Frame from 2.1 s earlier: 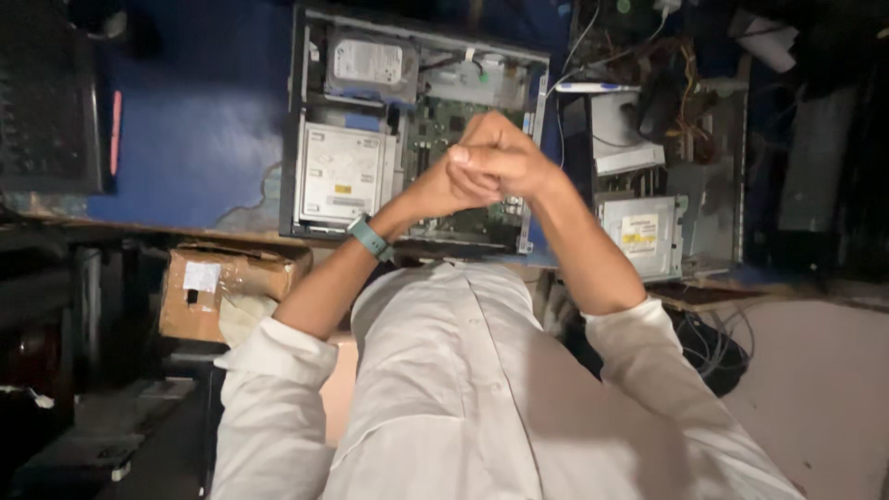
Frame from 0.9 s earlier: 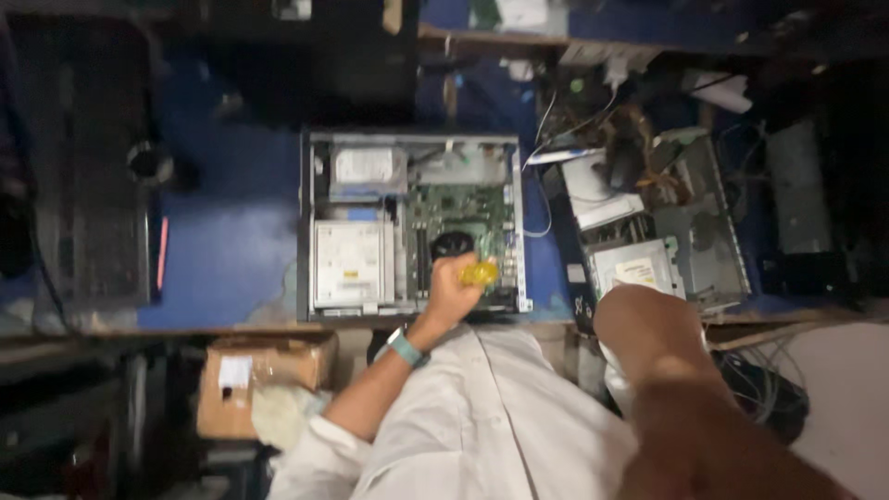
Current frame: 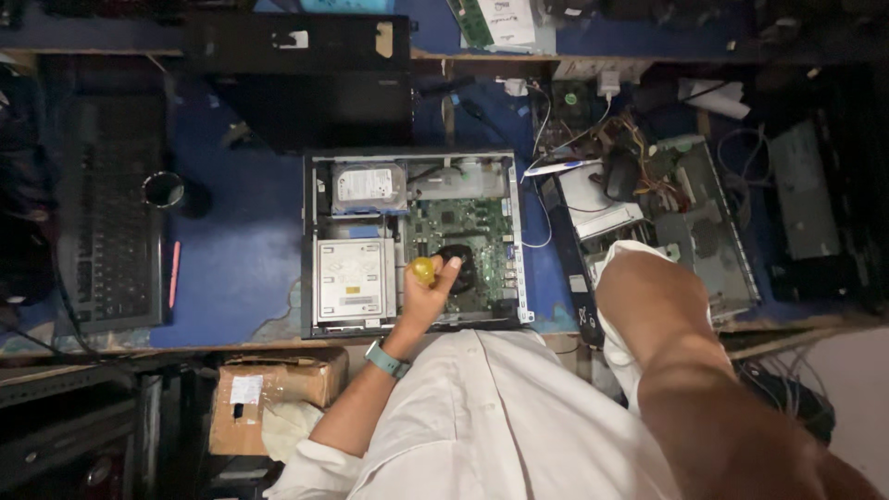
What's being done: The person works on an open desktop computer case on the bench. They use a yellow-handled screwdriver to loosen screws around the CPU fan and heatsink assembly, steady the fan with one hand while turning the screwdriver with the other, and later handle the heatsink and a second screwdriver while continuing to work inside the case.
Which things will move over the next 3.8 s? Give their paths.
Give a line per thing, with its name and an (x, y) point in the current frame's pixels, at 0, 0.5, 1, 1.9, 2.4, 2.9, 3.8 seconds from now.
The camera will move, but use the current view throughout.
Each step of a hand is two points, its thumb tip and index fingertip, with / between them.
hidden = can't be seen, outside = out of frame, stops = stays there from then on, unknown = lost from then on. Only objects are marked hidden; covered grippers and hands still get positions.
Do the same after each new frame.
yellow-handled screwdriver: (424, 269) (428, 272) (435, 280) (452, 272) (462, 268) (456, 276) (647, 288)
left hand: (457, 262)/(433, 284) (460, 263)/(433, 287) (464, 267)/(438, 291) (465, 286)/(463, 271) (476, 279)/(468, 259) (474, 263)/(462, 250) (465, 293)/(460, 232)
right hand: outside outside outside (426, 295)/(453, 303) (435, 280)/(460, 290) (438, 254)/(444, 272) (819, 268)/(753, 313)

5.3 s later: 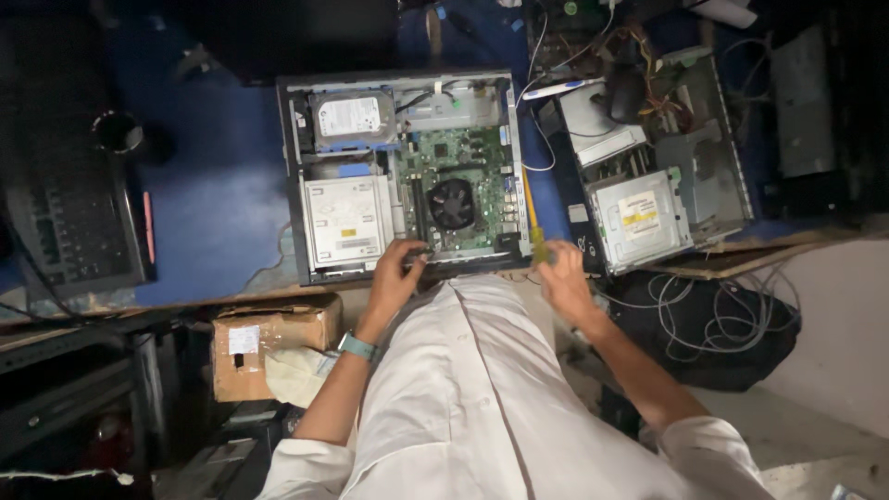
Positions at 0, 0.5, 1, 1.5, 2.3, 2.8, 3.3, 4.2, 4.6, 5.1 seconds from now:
yellow-handled screwdriver: (535, 229) (535, 219) (530, 183) stops
left hand: (422, 257)/(422, 245) (411, 266)/(414, 256) (331, 203)/(279, 181) (320, 207)/(287, 201) (311, 211)/(295, 215) (309, 210)/(289, 212) (310, 209)/(284, 207) (320, 227)/(304, 214) (323, 220)/(309, 203) (322, 218)/(302, 200)
right hand: (544, 272)/(536, 263) (545, 244)/(544, 222) (516, 200)/(539, 178) (510, 194)/(519, 173) (392, 243)/(391, 218) (379, 253)/(381, 217) (383, 257)/(382, 230) (516, 194)/(534, 170) (503, 203)/(507, 194) (484, 198)/(502, 167)

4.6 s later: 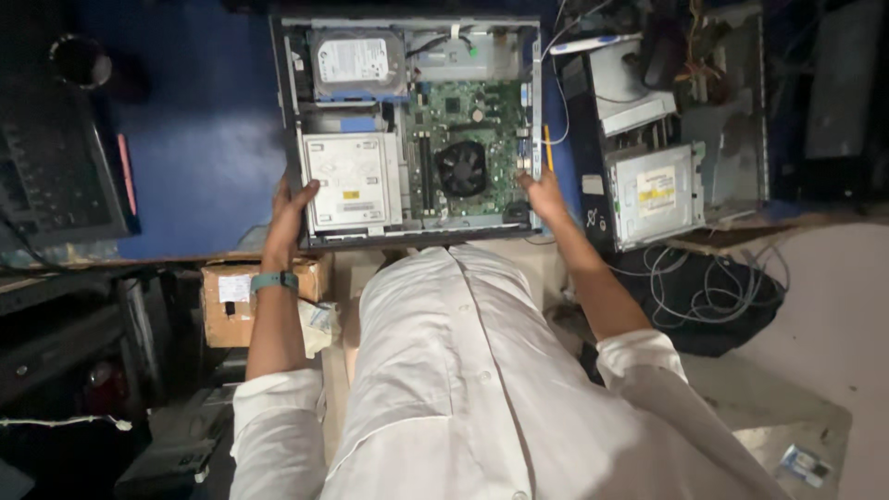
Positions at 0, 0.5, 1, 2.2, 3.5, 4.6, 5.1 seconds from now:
white and blue toothbrush: (590, 43) (590, 43) (590, 43) (564, 49) outside (455, 126) (450, 119)
left hand: (321, 175)/(304, 154) (320, 172)/(297, 150) (322, 173)/(298, 148) (313, 184)/(290, 162) (355, 174)/(320, 133) (444, 165)/(435, 158) (442, 158)/(442, 148)
right hand: (513, 165)/(517, 155) (496, 162)/(518, 128) (495, 141)/(494, 114) (564, 58)/(559, 29) outside (461, 191)/(475, 169) (453, 202)/(458, 166)

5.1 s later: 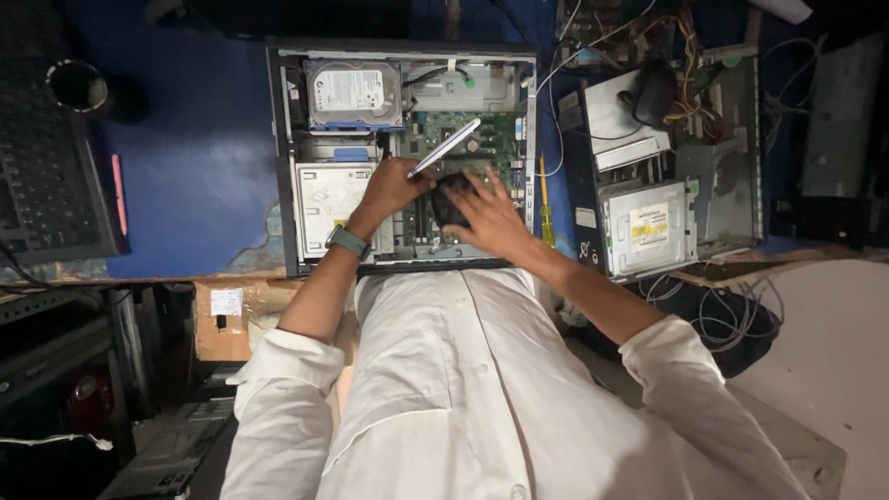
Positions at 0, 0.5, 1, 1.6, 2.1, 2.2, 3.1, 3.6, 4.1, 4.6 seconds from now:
left hand: (436, 184)/(437, 174) (435, 185)/(433, 176) (434, 187)/(435, 177) (436, 187)/(432, 179) (435, 188)/(432, 178) (435, 188)/(432, 179) (435, 187)/(434, 178) (435, 185)/(436, 177) (434, 187)/(433, 178) (427, 165)/(422, 159)
right hand: (446, 228)/(453, 192) (447, 228)/(455, 196) (446, 232)/(452, 198) (446, 227)/(451, 195) (456, 213)/(455, 184) (457, 211)/(452, 182) (443, 230)/(448, 197) (445, 232)/(449, 199) (446, 230)/(453, 197) (510, 172)/(514, 172)

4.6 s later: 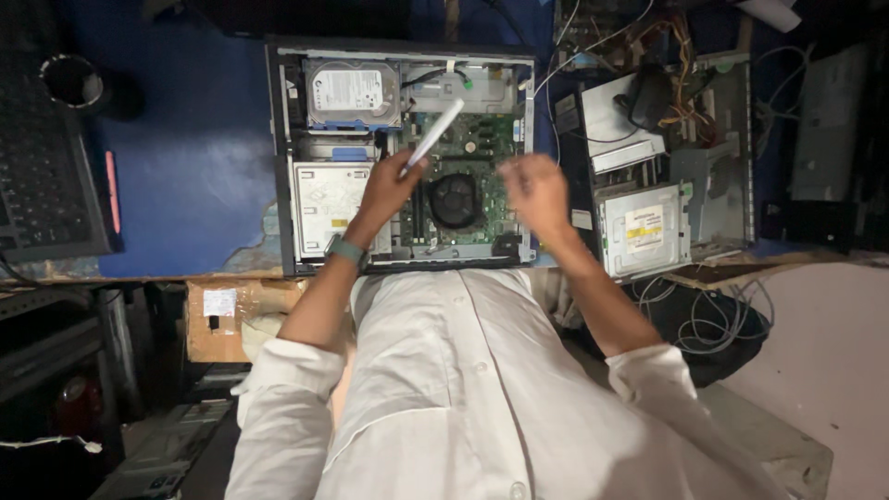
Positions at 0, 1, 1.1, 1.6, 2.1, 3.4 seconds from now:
yellow-handled screwdriver: hidden (715, 201) (705, 202) (488, 226) (476, 84) (452, 88)
white and blue toothbrush: (432, 136) (320, 144) stops
left hand: (424, 166)/(419, 160) (358, 188)/(350, 161) (397, 187)/(384, 153) (486, 220)/(487, 180) (471, 104)/(475, 89) (451, 107)/(458, 98)
right hand: (507, 174)/(511, 173) (729, 201)/(761, 186) (722, 196)/(754, 174) (514, 243)/(526, 197) (492, 92)/(496, 54) (464, 91)/(458, 60)

